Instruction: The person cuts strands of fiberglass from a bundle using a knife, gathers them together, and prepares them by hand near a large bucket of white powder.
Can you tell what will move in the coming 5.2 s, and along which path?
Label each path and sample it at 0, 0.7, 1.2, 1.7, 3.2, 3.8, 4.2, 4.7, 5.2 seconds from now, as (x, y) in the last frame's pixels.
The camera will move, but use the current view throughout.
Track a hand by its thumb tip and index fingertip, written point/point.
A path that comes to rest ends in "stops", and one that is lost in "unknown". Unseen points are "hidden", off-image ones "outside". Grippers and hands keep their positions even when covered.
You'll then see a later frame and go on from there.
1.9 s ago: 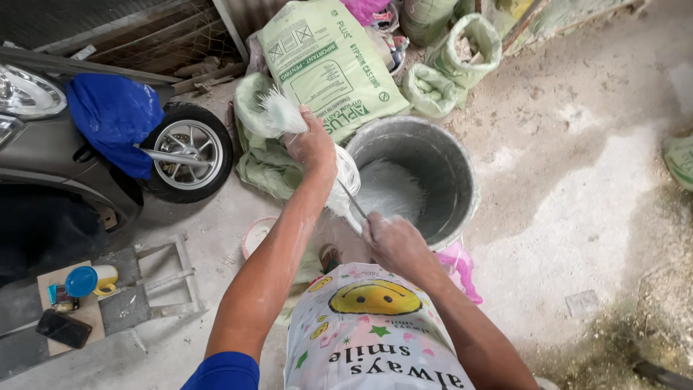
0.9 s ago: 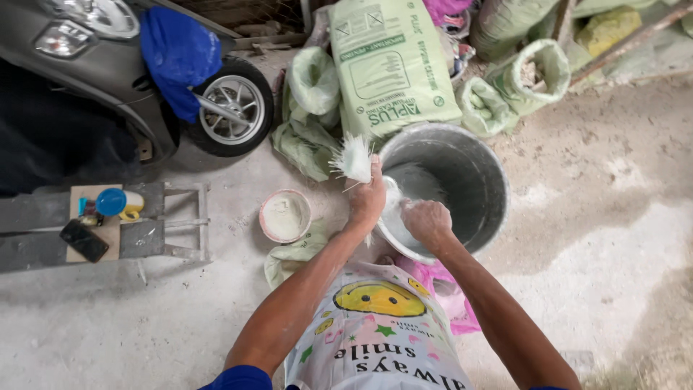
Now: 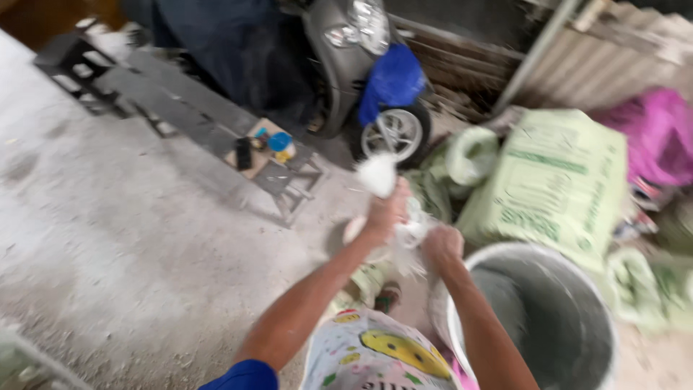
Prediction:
metal knife: hidden (528, 296) hidden hidden (540, 318) hidden hidden hidden hidden
thick bundle of cut white fiberglass: (394, 211) (410, 187) (514, 246) (564, 214) (514, 232) (546, 258) (570, 247) (570, 214) (511, 190)
left hand: (407, 184)/(410, 195) (412, 140)/(411, 164) (565, 238)/(550, 259) (583, 153)/(558, 195) (542, 171)/(535, 204) (628, 232)/(602, 252) (631, 197)/(612, 228) (617, 152)/(599, 182) (560, 135)/(547, 145)
right hand: (435, 242)/(435, 249) (534, 319)/(534, 322) (504, 289)/(504, 304) (482, 350)/(483, 360) (531, 336)/(530, 343) (530, 320)/(530, 334) (517, 346)/(522, 354) (551, 335)/(543, 348) (514, 335)/(519, 341)

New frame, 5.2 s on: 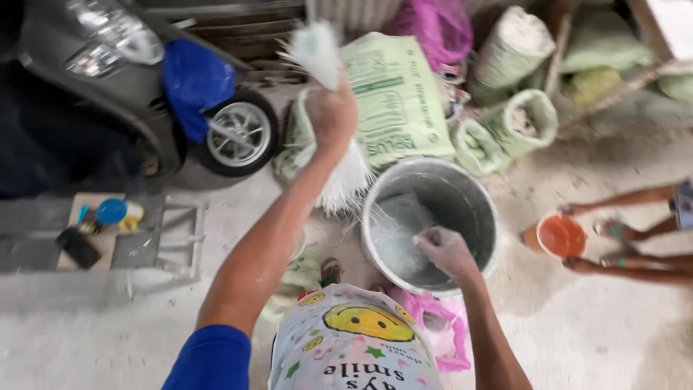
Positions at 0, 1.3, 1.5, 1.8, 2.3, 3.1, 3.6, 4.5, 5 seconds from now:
metal knife: hidden (34, 222) (191, 329) (200, 349) (210, 374) (193, 255) outside (125, 328) (184, 338)
thick bundle of cut white fiberglass: (338, 135) (66, 342) (5, 378) (56, 368) (46, 389) outside (47, 362) (109, 311) (28, 344)
left hand: (341, 68)/(341, 80) (5, 310)/(33, 281) outside outside outside outside (77, 318)/outside (77, 285)/(95, 263) outside/(25, 320)
right hand: (414, 246)/(421, 247) (84, 262)/(102, 248) (214, 323)/(218, 317) (167, 368)/(192, 372) (217, 370)/(223, 335) (209, 300)/(208, 273) outside (232, 333)/(247, 328) (214, 350)/(246, 354)

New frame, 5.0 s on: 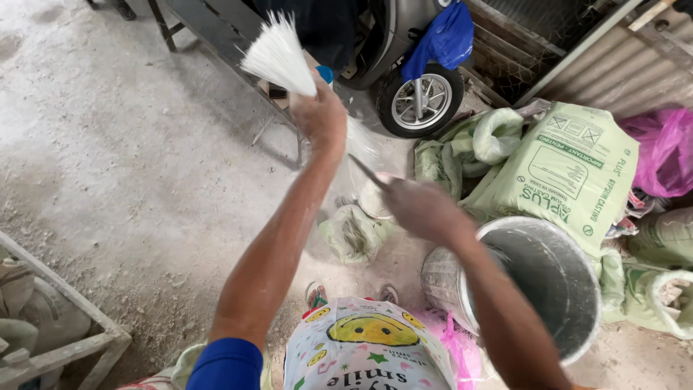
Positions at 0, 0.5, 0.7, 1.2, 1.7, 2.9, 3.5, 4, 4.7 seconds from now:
metal knife: (374, 179) (444, 166) (475, 160) (608, 60) hidden (627, 307) (643, 335) (634, 312) (631, 312)
thick bundle of cut white fiberglass: (314, 97) (289, 93) (371, 123) (503, 166) (647, 210) (556, 290) (558, 294) (560, 293) (569, 295)
thin bunch of long fiberglass strands: hidden hidden hidden hidden (457, 260) (484, 274) (474, 265) (467, 261) (473, 257)
left hand: (316, 76)/(321, 84) (298, 68)/(296, 72) (388, 133)/(381, 140) (479, 198)/(490, 174) (448, 227)/(473, 289) (468, 287)/(455, 286) (465, 272)/(452, 272) (456, 274)/(444, 275) (462, 266)/(448, 267)
right hand: (383, 203)/(395, 225) (414, 253)/(421, 255) (425, 197)/(463, 173) (533, 120)/(555, 100) outside (595, 311)/(609, 324) (597, 312)/(597, 321) (602, 310)/(596, 317) (612, 304)/(598, 316)

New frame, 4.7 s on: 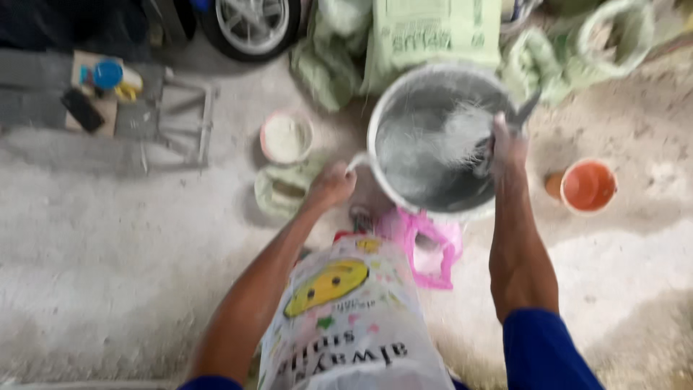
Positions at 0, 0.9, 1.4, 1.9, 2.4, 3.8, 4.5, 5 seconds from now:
metal knife: (522, 115) (515, 105) outside hidden hidden (188, 234) (116, 169) (149, 162)
thin bunch of long fiberglass strands: (357, 163) (352, 145) (308, 50) outside outside (130, 166) (173, 207) (206, 206)
left hand: (349, 181)/(344, 187) (355, 150)/(349, 149) (327, 92)/(331, 90) outside outside (93, 198)/(114, 206) (123, 170)/(172, 186) (133, 179)/(195, 203)
right hand: (503, 118)/(496, 138) (510, 107)/(497, 124) (346, 5)/outside unknown

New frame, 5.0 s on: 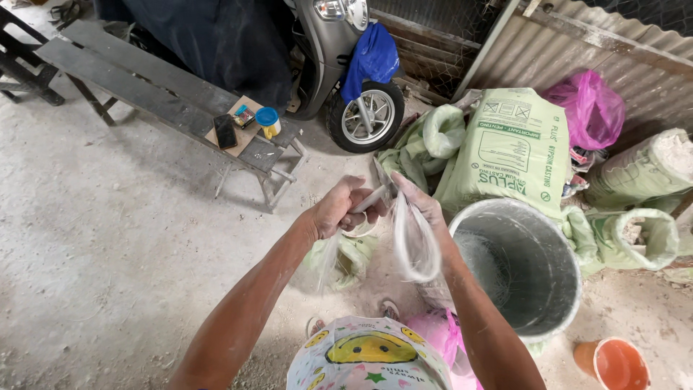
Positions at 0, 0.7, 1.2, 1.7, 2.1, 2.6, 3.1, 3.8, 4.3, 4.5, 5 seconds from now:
metal knife: (383, 179) (367, 205) (428, 233) (516, 244) (567, 250) (568, 344) outside outside outside outside outside
thin bunch of long fiberglass strands: (401, 222) (350, 248) (386, 244) (534, 247) (538, 244) hidden hidden hidden hidden hidden hidden
left hand: (364, 185)/(386, 218) (379, 247)/(372, 256) (391, 263)/(390, 272) (477, 260)/(458, 226) (341, 306)/(322, 296) (366, 289)/(356, 283) (448, 350)/(447, 350) (446, 371)/(442, 364) (450, 364)/(445, 363) (451, 377)/(448, 377) (458, 370)/(455, 365)
right hand: (393, 216)/(396, 179) (385, 237)/(379, 198) (408, 240)/(416, 262) (577, 251)/(573, 253) (553, 253)/(568, 255) (550, 330)/(544, 332) outside outside outside outside outside

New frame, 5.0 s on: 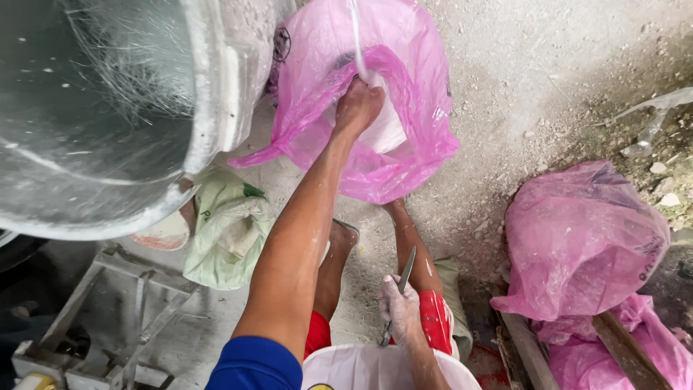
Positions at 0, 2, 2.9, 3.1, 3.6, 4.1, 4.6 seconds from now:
metal knife: (403, 280) (295, 198) hidden hidden (194, 273) outside outside
looped hank of white fiberglass: hidden (299, 262) (296, 240) (278, 275) outside outside outside
left hand: (374, 96)/(372, 84) outside/(264, 389) (273, 331)/(292, 311) outside outside outside outside
right hand: (389, 283)/(389, 283) (284, 219)/(304, 199) (218, 371)/(266, 325) outside/(268, 373) (207, 297)/(227, 245) outside outside

